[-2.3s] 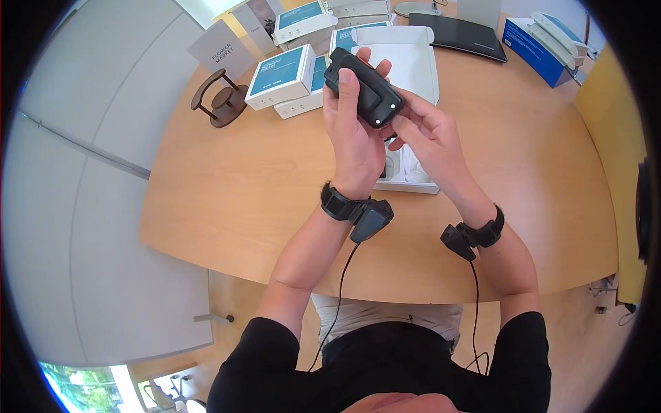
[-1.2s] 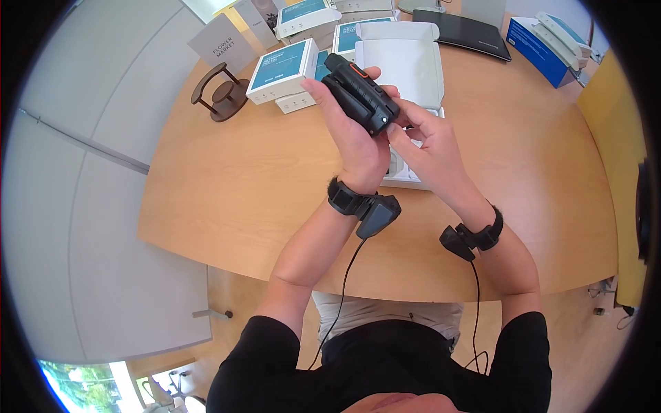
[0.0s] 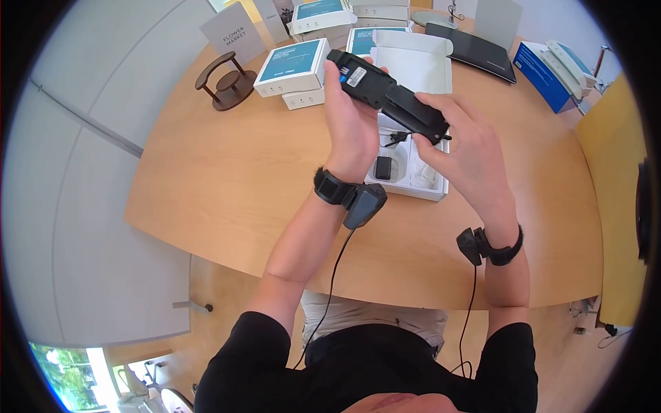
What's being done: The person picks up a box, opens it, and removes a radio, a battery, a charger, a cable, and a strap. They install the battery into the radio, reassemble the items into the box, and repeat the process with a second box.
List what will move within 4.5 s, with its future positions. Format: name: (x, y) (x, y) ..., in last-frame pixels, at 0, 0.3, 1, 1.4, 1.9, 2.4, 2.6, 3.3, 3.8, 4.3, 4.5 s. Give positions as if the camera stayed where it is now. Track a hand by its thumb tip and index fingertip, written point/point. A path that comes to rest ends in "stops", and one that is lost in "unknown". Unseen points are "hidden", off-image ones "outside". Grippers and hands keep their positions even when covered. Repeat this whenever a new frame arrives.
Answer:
black handheld radio: (362, 80) (361, 73) (411, 95) (429, 110) (430, 117) (430, 154) (427, 161) stops
black radio back cover with belt clip: (416, 115) (427, 99) (417, 114) (431, 120) (430, 120) (431, 154) (427, 161) stops
left hand: (323, 65)/(356, 59) (313, 66)/(352, 50) (428, 89)/(411, 63) (450, 112)/(435, 83) (442, 99)/(438, 95) (366, 91)/(364, 80) (357, 115)/(353, 103) (365, 126)/(369, 113) (365, 129)/(363, 109) (367, 128)/(359, 102) (367, 128)/(355, 101)
right hand: (423, 137)/(423, 98) (433, 127)/(437, 87) (410, 143)/(432, 63) (412, 149)/(430, 75) (420, 149)/(432, 81) (425, 181)/(428, 129) (423, 188)/(426, 142) (435, 132)/(436, 130) (449, 111)/(453, 115) (451, 101)/(443, 103) (456, 98)/(444, 104)

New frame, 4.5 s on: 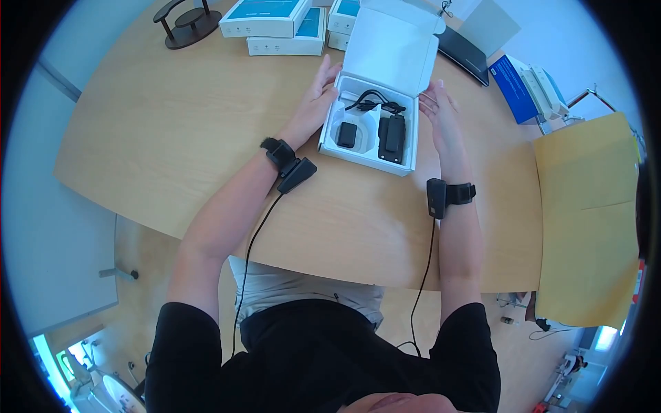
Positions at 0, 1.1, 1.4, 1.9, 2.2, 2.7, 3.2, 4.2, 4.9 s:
white and teal cardboard box: (372, 125) (370, 126) (370, 126) (371, 126) (370, 128) (371, 128) (374, 129) (425, 118) (451, 115)
left hand: (337, 87)/(330, 57) (325, 71)/(340, 65) (332, 78)/(344, 71) (331, 72)/(343, 69) (336, 69)/(343, 70) (336, 73)/(343, 76) (341, 84)/(344, 75) (373, 137)/(395, 92) (389, 95)/(375, 57)
right hand: (439, 81)/(421, 83) (423, 116)/(420, 98) (421, 122)/(419, 104) (423, 117)/(419, 100) (427, 107)/(424, 92) (427, 114)/(420, 100) (416, 112)/(412, 107) (438, 98)/(420, 99) (481, 95)/(454, 89)

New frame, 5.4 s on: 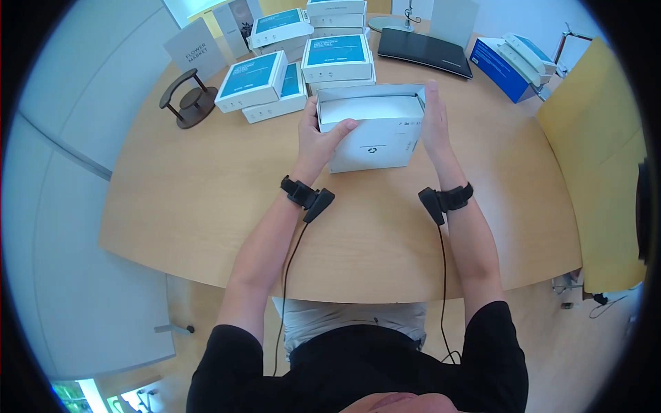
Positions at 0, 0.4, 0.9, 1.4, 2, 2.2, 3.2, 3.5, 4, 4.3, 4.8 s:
white and teal cardboard box: (371, 127) (372, 124) (371, 123) (369, 130) (369, 129) (370, 130) (373, 130) (376, 124) (377, 126) (423, 109) (483, 119)
left hand: (357, 120)/(335, 97) (356, 120)/(333, 96) (358, 119)/(334, 94) (353, 120)/(339, 95) (321, 91)/(347, 92) (323, 86)/(349, 92) (349, 108)/(347, 97) (363, 127)/(351, 103) (377, 154)/(373, 117) (375, 145)/(363, 102) (327, 139)/(309, 116)
right hand: (430, 83)/(412, 100) (425, 76)/(403, 81) (423, 82)/(398, 83) (422, 89)/(401, 96) (421, 90)/(402, 94) (421, 90)/(402, 95) (418, 91)/(406, 86) (426, 79)/(407, 84) (427, 108)/(404, 124) (462, 114)/(448, 116) (510, 129)/(503, 130)

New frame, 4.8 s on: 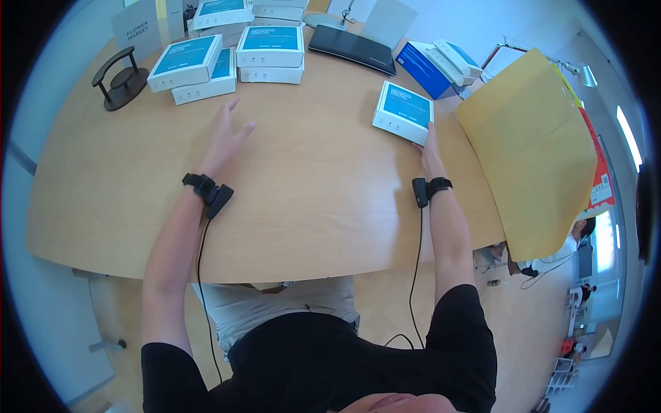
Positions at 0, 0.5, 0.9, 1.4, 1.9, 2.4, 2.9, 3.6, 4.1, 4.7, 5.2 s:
white and teal cardboard box: (271, 44) (271, 44) (271, 44) (275, 46) (291, 59) (293, 111) (292, 114) (289, 113) (288, 111) (292, 112) (293, 120)
left hand: (252, 124)/(236, 100) (247, 126)/(235, 109) (248, 127)/(235, 110) (250, 129)/(234, 111) (252, 122)/(233, 109) (263, 132)/(251, 106) (267, 156)/(260, 105) (260, 146)/(263, 109) (257, 145)/(265, 110) (260, 141)/(265, 122) (270, 82)/(264, 85)
right hand: (430, 122)/(423, 123) (423, 107)/(425, 113) (315, 49)/(323, 62) (295, 47)/(302, 59) (324, 63)/(320, 72) (330, 118)/(325, 129) (337, 122)/(330, 142) (334, 128)/(331, 143) (337, 124)/(328, 136) (342, 122)/(330, 133) (338, 128)/(331, 131)

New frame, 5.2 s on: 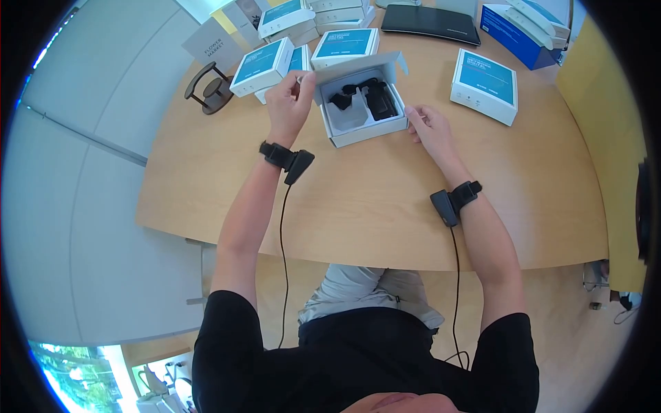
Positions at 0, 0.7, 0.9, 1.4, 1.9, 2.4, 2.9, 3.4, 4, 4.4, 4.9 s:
white and teal cardboard box: (362, 105) (355, 104) (357, 104) (354, 120) stops
black plug charger: (340, 101) (340, 101) (340, 101) (340, 101) (334, 109) (383, 74) (417, 96) (403, 90) (382, 82) stops
black wrist strap: (364, 87) (364, 87) (364, 87) (364, 87) (364, 87) (364, 87) (364, 87) (338, 102) (387, 64) (369, 88) (369, 88)
left hand: (310, 74)/(311, 77) (294, 33)/(287, 28) (309, 50)/(296, 33) (324, 98)/(311, 69) (324, 103)/(311, 75) stops
right hand: (407, 108)/(406, 113) (393, 100)/(400, 96) (392, 98)/(394, 89) (393, 122)/(398, 108) (335, 119)/(339, 106) (386, 81)/(391, 68) (420, 97)/(425, 87) (360, 99)/(376, 102) (436, 66)/(432, 73) (422, 97)/(425, 98) (419, 98)/(415, 88)

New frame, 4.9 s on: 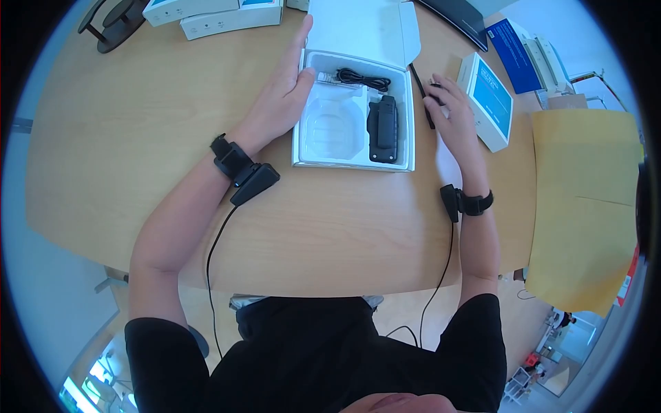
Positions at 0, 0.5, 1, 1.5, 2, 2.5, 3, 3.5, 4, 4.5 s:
white and teal cardboard box: (355, 112) (353, 112) (353, 113) (354, 113) (352, 113) (353, 111) (355, 113) (355, 114) (361, 116) (401, 130)
coiled black cable: (362, 78) (361, 78) (359, 79) (430, 72) (426, 77) (422, 81) (418, 85) stops
small white wrapped stick: (329, 78) (329, 78) (329, 78) (329, 78) (329, 78) (337, 69) (436, 80) (431, 83) (431, 83) hidden
black handheld radio: (383, 129) (383, 129) (383, 129) (383, 129) (383, 129) (383, 129) (383, 129) (383, 129) (391, 134) (444, 99)
left hand: (312, 69)/(308, 21) (309, 71)/(306, 19) (303, 69)/(305, 19) (311, 69)/(310, 20) (306, 71)/(307, 20) (311, 69)/(310, 21) (318, 68)/(310, 22) (315, 71)/(308, 22) (313, 70)/(306, 21) (330, 47)/outside
right hand: (430, 100)/(429, 84) (381, 92)/(385, 92) (387, 87)/(382, 90) (454, 79)/(441, 81) (388, 92)/(381, 90) (349, 87)/(352, 85) (438, 74)/(437, 74) (386, 113)/(390, 96) (393, 129)/(396, 110) (463, 82)/(456, 65)

